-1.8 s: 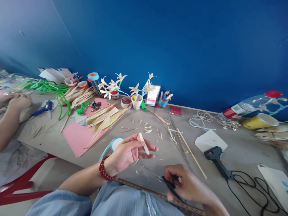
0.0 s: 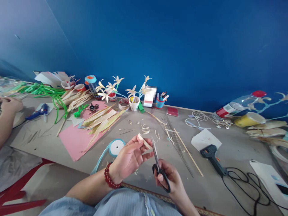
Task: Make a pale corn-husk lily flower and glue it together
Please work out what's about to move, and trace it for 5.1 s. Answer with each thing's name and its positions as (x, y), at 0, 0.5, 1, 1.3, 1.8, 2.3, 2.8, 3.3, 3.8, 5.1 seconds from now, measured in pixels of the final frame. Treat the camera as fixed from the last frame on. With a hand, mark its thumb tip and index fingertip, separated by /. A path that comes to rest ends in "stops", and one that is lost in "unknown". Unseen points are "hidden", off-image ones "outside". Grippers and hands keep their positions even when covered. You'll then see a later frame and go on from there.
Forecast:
black-handled scissors: (158, 165) (166, 155) (170, 146) (166, 154) (156, 165) (155, 163) (155, 162) (155, 162) (157, 164) (158, 168)
long pale corn-husk strip: (144, 142) (146, 148) (154, 152) (150, 143) (152, 144) (152, 142) (151, 141) (153, 142) (155, 147) (153, 143)
left hand: (144, 141)/(141, 144) (147, 151)/(145, 153) (152, 159)/(150, 163) (148, 151)/(146, 155) (149, 150)/(147, 155) (149, 151)/(147, 155) (149, 149)/(147, 154) (149, 150)/(147, 155) (148, 148)/(145, 152) (145, 145)/(141, 145)
right hand: (159, 177)/(159, 174) (160, 168)/(159, 161) (157, 149)/(161, 147) (160, 161)/(160, 161) (157, 176)/(158, 177) (154, 172)/(156, 173) (153, 170)/(156, 172) (154, 171)/(158, 174) (157, 175)/(161, 177) (157, 178)/(166, 178)

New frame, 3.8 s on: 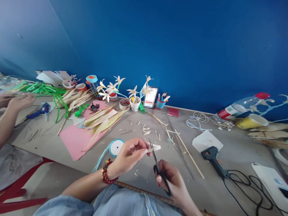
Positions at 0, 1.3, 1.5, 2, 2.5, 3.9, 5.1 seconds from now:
black-handled scissors: (157, 166) (158, 169) (159, 169) (160, 170) (168, 157) (156, 161) (159, 168)
long pale corn-husk strip: (155, 148) (154, 144) (154, 144) (139, 158) (122, 174) stops
small corn-husk petal: hidden (147, 150) (147, 151) (148, 152) (149, 150) (153, 142) (155, 154)
left hand: (148, 149)/(146, 153) (146, 145)/(141, 146) (146, 146)/(142, 146) (145, 147)/(141, 147) (146, 146)/(142, 147) (147, 144)/(146, 145) (153, 152)/(151, 155)
right hand: (157, 177)/(161, 178) (157, 179)/(167, 180) (158, 181)/(167, 179) (158, 182)/(169, 180) (158, 167)/(160, 159) (159, 166)/(161, 162) (159, 151)/(160, 156)

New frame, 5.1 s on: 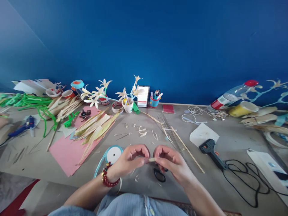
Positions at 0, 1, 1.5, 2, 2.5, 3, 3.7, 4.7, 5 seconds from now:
small corn-husk petal: (152, 160) (157, 163) (153, 165) (154, 164) (166, 163) (156, 166) (154, 166) (151, 165) (152, 167)
left hand: (150, 159)/(147, 161) (142, 160)/(145, 161) (152, 165)/(149, 166) (145, 161)/(149, 161) (144, 159)/(144, 162) (154, 167)/(151, 169) (150, 164)/(147, 167) (149, 164)/(146, 167) (146, 164)/(143, 167)
right hand: (155, 157)/(158, 160) (161, 160)/(163, 164) (157, 162)/(159, 166) (160, 160)/(162, 162) (168, 159)/(169, 164) (160, 163)/(161, 166) (156, 167)/(155, 170) (151, 167)/(157, 171) (159, 166)/(162, 169)

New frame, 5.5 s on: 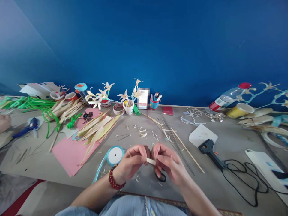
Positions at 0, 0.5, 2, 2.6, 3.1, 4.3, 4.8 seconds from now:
small corn-husk petal: (151, 161) (150, 160) (155, 154) (158, 152) (154, 155) (151, 159) (153, 155)
left hand: (146, 158)/(143, 161) (145, 159)/(142, 161) (150, 158)/(150, 160) (143, 159)/(145, 158) (149, 156)/(148, 159) (148, 157)/(145, 159) (148, 154)/(146, 156)
right hand: (156, 156)/(157, 159) (154, 159)/(158, 163) (155, 153)/(159, 156) (161, 148)/(165, 154) (153, 156)/(156, 158) (154, 158)/(156, 160) (159, 154)/(159, 155)

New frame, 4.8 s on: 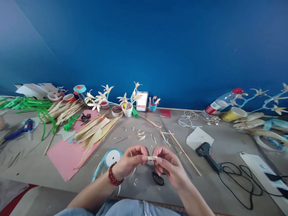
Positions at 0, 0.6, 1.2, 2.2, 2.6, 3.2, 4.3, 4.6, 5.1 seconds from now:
long pale corn-husk strip: (119, 190) (119, 190) (119, 190) (114, 165) (123, 143) (141, 160) (148, 156) (149, 156) (130, 156)
small corn-husk petal: (152, 158) (143, 133) stops
left hand: (147, 157)/(144, 159) (124, 159)/(125, 162) (116, 179)/(117, 179) (107, 157)/(110, 158) (118, 140)/(121, 141) (137, 153)/(141, 155) (143, 167)/(146, 169) (145, 172)/(146, 175) (132, 161)/(132, 162)
right hand: (158, 157)/(157, 158) (145, 132)/(144, 134) (146, 129)/(145, 131) (142, 124)/(142, 121) (151, 146)/(151, 149) (142, 159)/(145, 161) (152, 169)/(152, 169) (151, 166)/(152, 168) (159, 176)/(157, 171)

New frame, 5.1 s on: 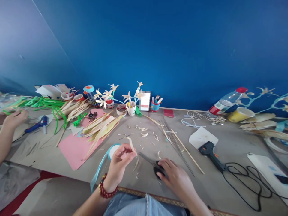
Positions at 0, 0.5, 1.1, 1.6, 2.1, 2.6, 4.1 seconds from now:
black-handled scissors: (155, 166) (156, 163) (146, 169) (146, 169) (146, 168) (155, 173) (158, 178)
long pale corn-husk strip: (132, 146) (128, 143) (135, 146) (135, 147) (132, 147) (133, 148) (141, 158)
left hand: (134, 152)/(133, 153) (128, 144)/(128, 146) (136, 147)/(134, 151) (137, 148)/(135, 152) (135, 149)/(133, 153) (133, 148)/(131, 150) (142, 157)/(138, 160)
right hand: (160, 171)/(159, 166) (159, 170)/(158, 169) (147, 180)/(145, 175) (146, 178)/(146, 175) (145, 175)/(147, 175) (159, 185)/(163, 182) (158, 190)/(169, 183)

